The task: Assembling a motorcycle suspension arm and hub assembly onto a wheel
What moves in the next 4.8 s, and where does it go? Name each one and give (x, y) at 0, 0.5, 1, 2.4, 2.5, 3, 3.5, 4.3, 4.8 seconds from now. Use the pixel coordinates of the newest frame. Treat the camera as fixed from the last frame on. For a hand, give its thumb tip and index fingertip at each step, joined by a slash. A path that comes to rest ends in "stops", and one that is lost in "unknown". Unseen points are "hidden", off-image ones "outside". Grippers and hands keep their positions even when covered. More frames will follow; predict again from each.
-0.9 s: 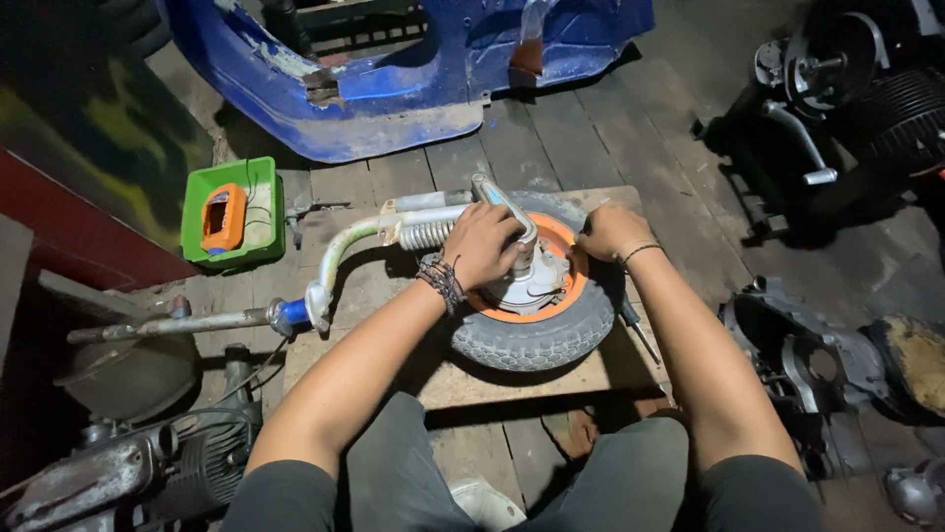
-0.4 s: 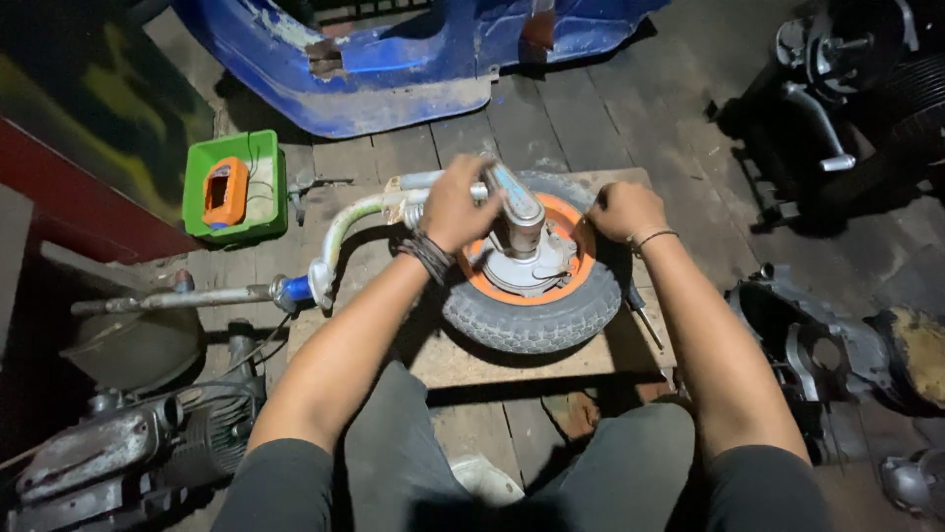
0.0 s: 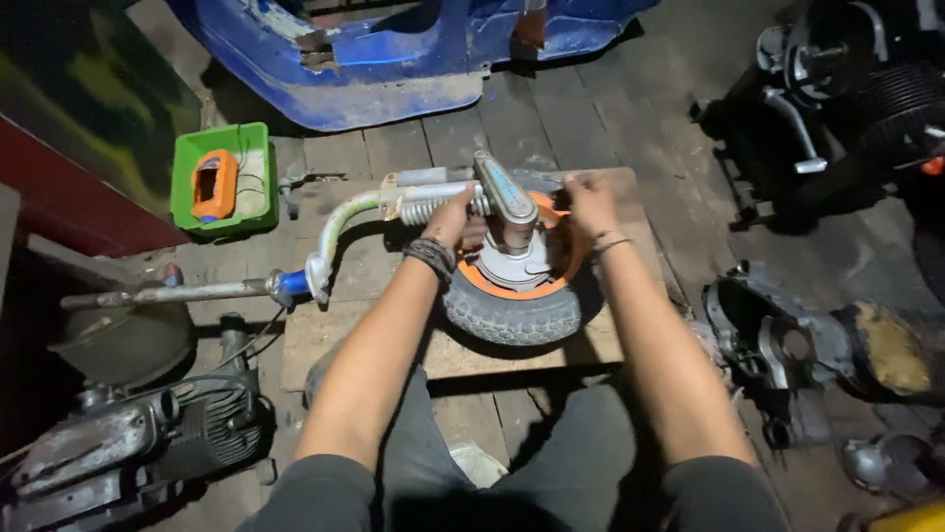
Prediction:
small metal wrench: (558, 180) (529, 194) (532, 194) (633, 213) (647, 212) (628, 211) (609, 231) (600, 202) (597, 209)
left hand: (472, 184)/(473, 207) (491, 171)/(490, 209) (510, 159)/(495, 216) (500, 159)/(495, 205) (501, 159)/(496, 205) (509, 168)/(497, 216) (515, 189)/(497, 235) (513, 200)/(500, 224) (519, 183)/(506, 175)
right hand: (563, 181)/(564, 185) (538, 190)/(534, 202) (543, 189)/(536, 203) (641, 209)/(640, 228) (644, 210)/(646, 228) (632, 208)/(637, 224) (622, 219)/(623, 226) (605, 199)/(621, 202) (602, 207)/(615, 209)

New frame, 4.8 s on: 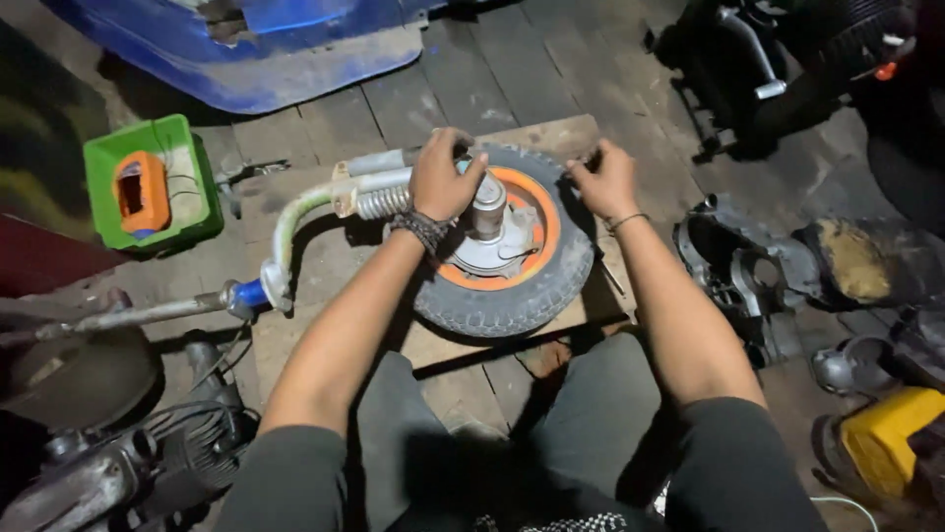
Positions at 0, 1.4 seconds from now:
left hand: (482, 151)/(467, 144) (504, 176)/(483, 177)
right hand: (572, 164)/(586, 164) (557, 175)/(567, 173)

